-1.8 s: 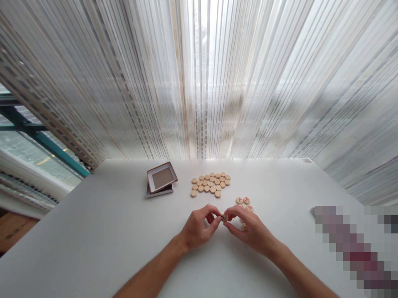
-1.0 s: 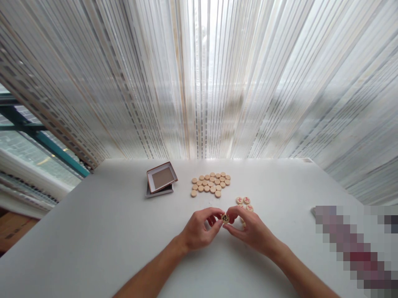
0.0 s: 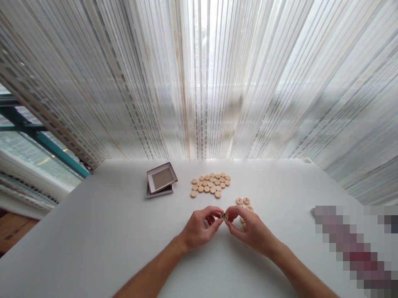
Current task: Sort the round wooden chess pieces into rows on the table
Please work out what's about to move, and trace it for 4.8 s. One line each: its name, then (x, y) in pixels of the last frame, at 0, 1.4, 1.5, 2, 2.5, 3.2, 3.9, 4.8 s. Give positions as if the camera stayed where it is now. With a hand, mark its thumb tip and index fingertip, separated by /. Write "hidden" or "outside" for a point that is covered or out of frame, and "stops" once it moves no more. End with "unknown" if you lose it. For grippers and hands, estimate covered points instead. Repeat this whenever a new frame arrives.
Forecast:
left hand: (223, 222)/(225, 213) (224, 226)/(225, 215) (224, 227)/(226, 217) (224, 230)/(227, 220) (223, 227)/(224, 216) (223, 225)/(223, 216) (220, 219)/(222, 216) (223, 227)/(224, 216)

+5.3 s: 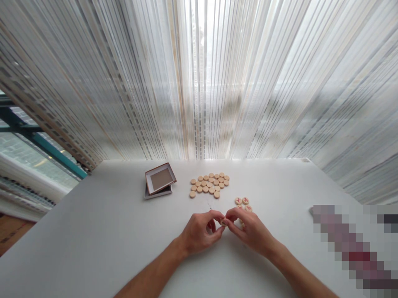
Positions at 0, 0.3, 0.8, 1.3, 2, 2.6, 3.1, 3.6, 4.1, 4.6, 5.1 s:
round wooden chess piece with black character: (223, 223) (223, 220) (223, 220) (223, 222) (224, 220) (223, 222) (224, 221) (224, 221) (223, 221) (219, 222) (225, 232)
left hand: (222, 229)/(225, 221) (221, 229)/(224, 218) (222, 228)/(224, 218) (222, 230)/(226, 220) (222, 229)/(224, 217) (222, 229)/(225, 218) (221, 228)/(225, 218) (222, 230)/(225, 219) (221, 229)/(225, 218) (216, 229)/(219, 219) (223, 238)/(227, 229)
right hand: (227, 221)/(226, 221) (229, 221)/(225, 220) (228, 224)/(226, 221) (228, 220)/(227, 221) (231, 223)/(227, 221) (225, 223)/(227, 221) (227, 218)/(226, 220) (228, 218)/(225, 219) (226, 222)/(224, 220) (251, 187)/(251, 188) (249, 185)/(249, 186)

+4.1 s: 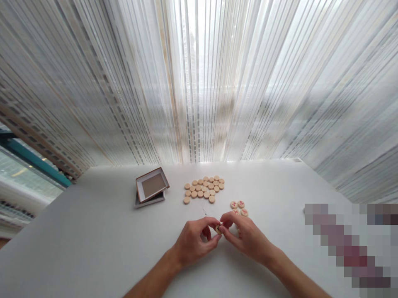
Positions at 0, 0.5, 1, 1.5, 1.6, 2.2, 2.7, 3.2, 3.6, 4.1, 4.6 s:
round wooden chess piece with black character: (220, 228) (217, 229) (224, 239) (226, 245) (226, 245) (237, 247) (238, 244) stops
left hand: (218, 237)/(221, 225) (212, 238)/(215, 226) (220, 247)/(224, 236) (226, 254)/(226, 245) (226, 252)/(226, 248) (236, 250)/(236, 249) (235, 248)/(239, 248) (236, 249)/(238, 248) (235, 248)/(238, 247) (202, 213)/(208, 210) (204, 216)/(205, 198)
right hand: (223, 229)/(221, 227) (247, 191)/(247, 191) (245, 188)/(245, 189) (245, 187)/(245, 189) (245, 187)/(245, 189) (244, 187)/(244, 188) (244, 187)/(244, 189) (245, 186)/(244, 189) (245, 186)/(244, 189) (245, 187)/(245, 189) (220, 212)/(215, 207)

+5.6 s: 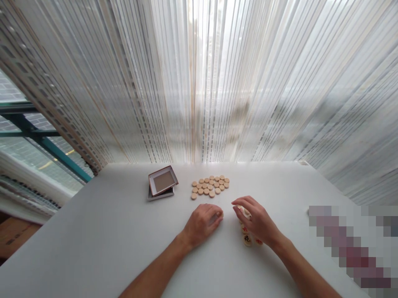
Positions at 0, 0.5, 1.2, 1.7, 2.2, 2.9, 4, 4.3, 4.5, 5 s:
left hand: (221, 218)/(224, 215) (226, 221)/(225, 217) (223, 217)/(222, 213) (220, 219)/(218, 212) (217, 219)/(215, 211) (215, 220)/(212, 212) (217, 222)/(216, 215) (216, 220)/(216, 214) (216, 220)/(215, 213) (210, 218)/(210, 213)
right hand: (237, 209)/(232, 206) (227, 221)/(225, 220) (228, 220)/(222, 214) (224, 219)/(222, 215) (222, 217)/(215, 211) (219, 218)/(213, 212) (218, 215)/(218, 217) (220, 216)/(218, 216) (221, 217)/(217, 215) (213, 221)/(211, 215)

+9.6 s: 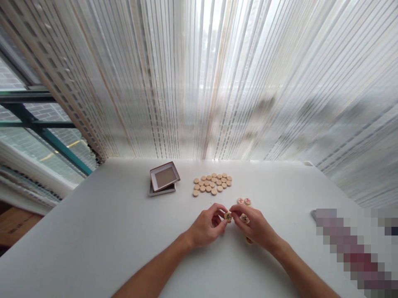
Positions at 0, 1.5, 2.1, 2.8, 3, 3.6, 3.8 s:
round wooden chess piece with dark character: (228, 217) (232, 223) (230, 215) (233, 200) stops
left hand: (229, 222)/(228, 214) (231, 229)/(233, 221) (227, 223)/(235, 214) (233, 203)/(236, 201) (232, 204)/(234, 199) (199, 196)/(197, 189) (198, 194)/(196, 191)
right hand: (234, 214)/(231, 215) (253, 189)/(252, 189) stops

